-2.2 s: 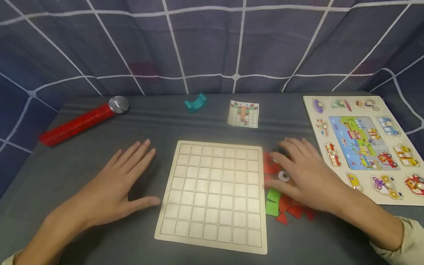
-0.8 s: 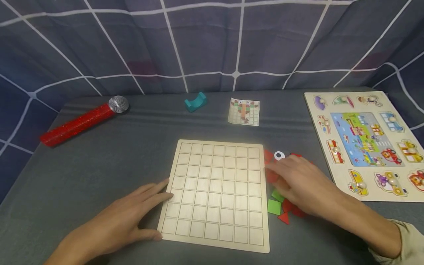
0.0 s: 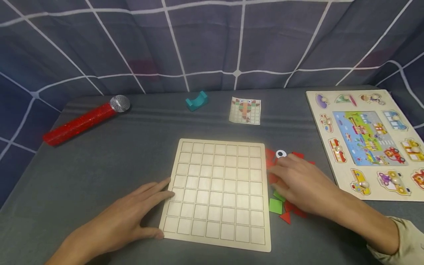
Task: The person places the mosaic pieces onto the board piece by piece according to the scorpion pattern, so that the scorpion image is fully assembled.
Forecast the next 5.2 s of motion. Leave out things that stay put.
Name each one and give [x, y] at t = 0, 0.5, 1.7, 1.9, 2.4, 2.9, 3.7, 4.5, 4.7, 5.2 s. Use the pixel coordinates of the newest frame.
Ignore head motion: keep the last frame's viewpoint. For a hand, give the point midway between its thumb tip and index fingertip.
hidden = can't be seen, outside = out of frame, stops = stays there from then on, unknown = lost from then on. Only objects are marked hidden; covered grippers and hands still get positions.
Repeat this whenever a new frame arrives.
red quarter-circle mosaic piece: [273, 178] [272, 177] [190, 159] [186, 157] stops
right hand: [270, 181] [272, 179] [187, 157] [184, 158] [185, 162] [184, 159] [192, 160] [246, 156] [260, 155] [265, 155]

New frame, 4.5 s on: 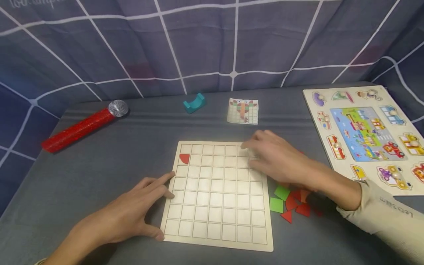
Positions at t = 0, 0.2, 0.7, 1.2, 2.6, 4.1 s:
red quarter-circle mosaic piece: [269, 152] [269, 152] [269, 152] [271, 151] [236, 153] [195, 150]
right hand: [244, 156] [259, 155] [264, 154] [266, 156] [235, 156] [192, 146]

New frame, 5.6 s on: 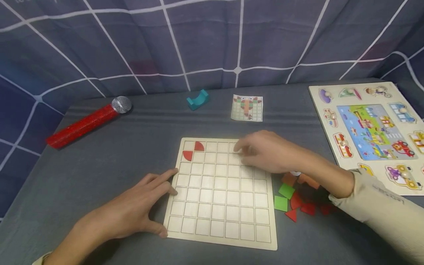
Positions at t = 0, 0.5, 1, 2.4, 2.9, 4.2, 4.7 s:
green square mosaic piece: [287, 191] [287, 191] [287, 191] [279, 182] [244, 170] [197, 157] [198, 156]
left hand: [169, 219] [170, 219] [171, 216] [172, 207] [172, 207] [173, 210] [171, 202]
right hand: [238, 156] [270, 182] [280, 196] [276, 188] [244, 173] [198, 159] [201, 160]

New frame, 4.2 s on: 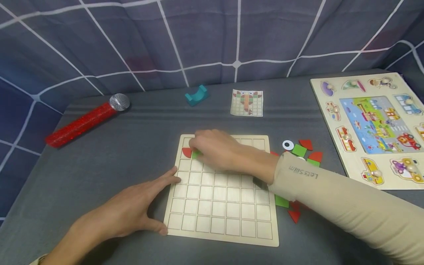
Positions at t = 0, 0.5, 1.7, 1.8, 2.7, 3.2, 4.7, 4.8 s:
left hand: [172, 208] [170, 201] stops
right hand: [197, 156] [200, 157] [242, 174] [249, 176] [293, 188] [299, 180] [289, 170] [286, 167]

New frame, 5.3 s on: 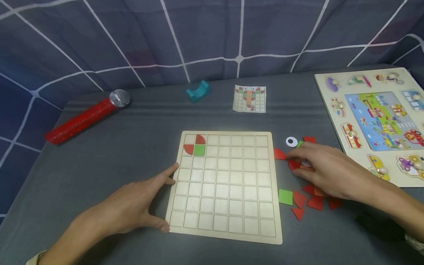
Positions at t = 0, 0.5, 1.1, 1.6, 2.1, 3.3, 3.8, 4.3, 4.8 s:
red quarter-circle mosaic piece: [294, 164] [295, 165] [276, 153] [239, 151] [215, 149] [212, 151] stops
right hand: [288, 167] [289, 170] [270, 153] [237, 154] [212, 151] [213, 154] [213, 154] [215, 154] [246, 158]

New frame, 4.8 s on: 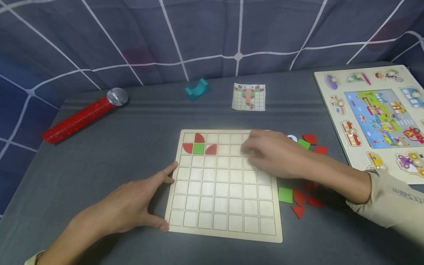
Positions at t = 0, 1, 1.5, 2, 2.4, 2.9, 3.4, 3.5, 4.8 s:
round black-and-white eye piece: [291, 138] [292, 142] [290, 144] [288, 147] [288, 147] [264, 143] [220, 137] [216, 136] [211, 138]
right hand: [246, 156] [286, 150] [284, 147] [283, 149] [283, 149] [261, 147] [219, 140] [213, 138] [213, 139]

